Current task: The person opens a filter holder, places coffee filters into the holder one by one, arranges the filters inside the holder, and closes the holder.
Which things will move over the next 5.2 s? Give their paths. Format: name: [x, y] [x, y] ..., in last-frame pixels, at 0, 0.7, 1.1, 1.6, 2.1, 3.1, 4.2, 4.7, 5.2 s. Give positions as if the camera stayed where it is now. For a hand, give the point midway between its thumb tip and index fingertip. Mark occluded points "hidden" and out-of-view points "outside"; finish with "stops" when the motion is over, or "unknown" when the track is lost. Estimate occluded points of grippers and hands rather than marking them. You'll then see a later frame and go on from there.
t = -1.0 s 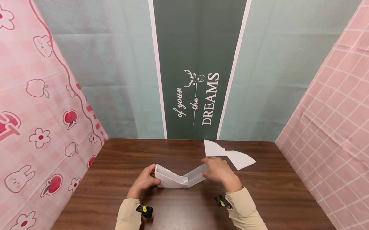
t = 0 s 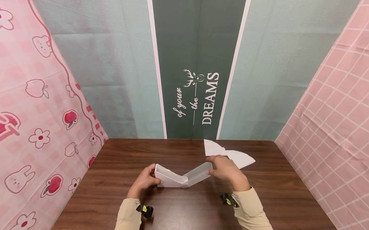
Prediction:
right hand: [211, 168] [218, 166] [221, 167] [224, 168] [226, 168] [230, 165] [242, 159] [249, 158] [257, 163]

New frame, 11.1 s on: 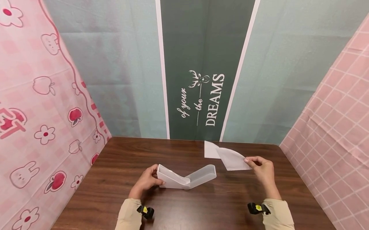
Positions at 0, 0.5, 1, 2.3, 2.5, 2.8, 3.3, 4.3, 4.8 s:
white paper coffee filter: [233, 160] [228, 156] [219, 152] [208, 150] [205, 150] [198, 153] [191, 157] [181, 164] [175, 167]
right hand: [251, 161] [247, 157] [238, 157] [224, 154] [221, 156] [216, 158] [209, 162] [199, 168] [193, 170]

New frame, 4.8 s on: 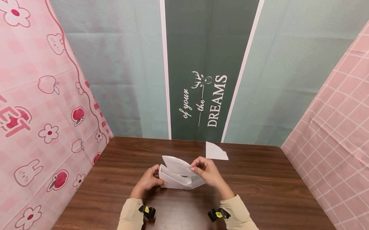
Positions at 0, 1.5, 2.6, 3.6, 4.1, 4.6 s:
white paper coffee filter: [178, 167] [173, 171] [172, 172] [171, 174] stops
right hand: [195, 170] [190, 172] [189, 175] [188, 177] [187, 179] [186, 179]

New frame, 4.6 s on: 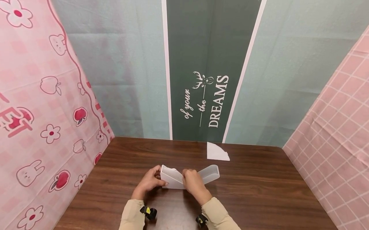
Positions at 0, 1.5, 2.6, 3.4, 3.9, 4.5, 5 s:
right hand: [187, 180] [185, 187] [192, 183] [201, 173] [205, 170] [211, 165] [213, 164]

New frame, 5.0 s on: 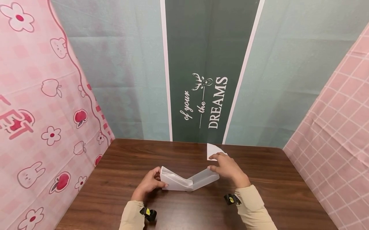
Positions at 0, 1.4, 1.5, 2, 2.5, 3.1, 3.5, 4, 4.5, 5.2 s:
white paper coffee filter: [213, 151] [213, 151] [213, 151] [213, 151] [213, 151] [214, 152] [215, 152] [215, 152] [215, 154] [221, 160]
right hand: [213, 165] [220, 161] [221, 161] [223, 159] [224, 159] [224, 159] [230, 160] [233, 163] [232, 165] [236, 167]

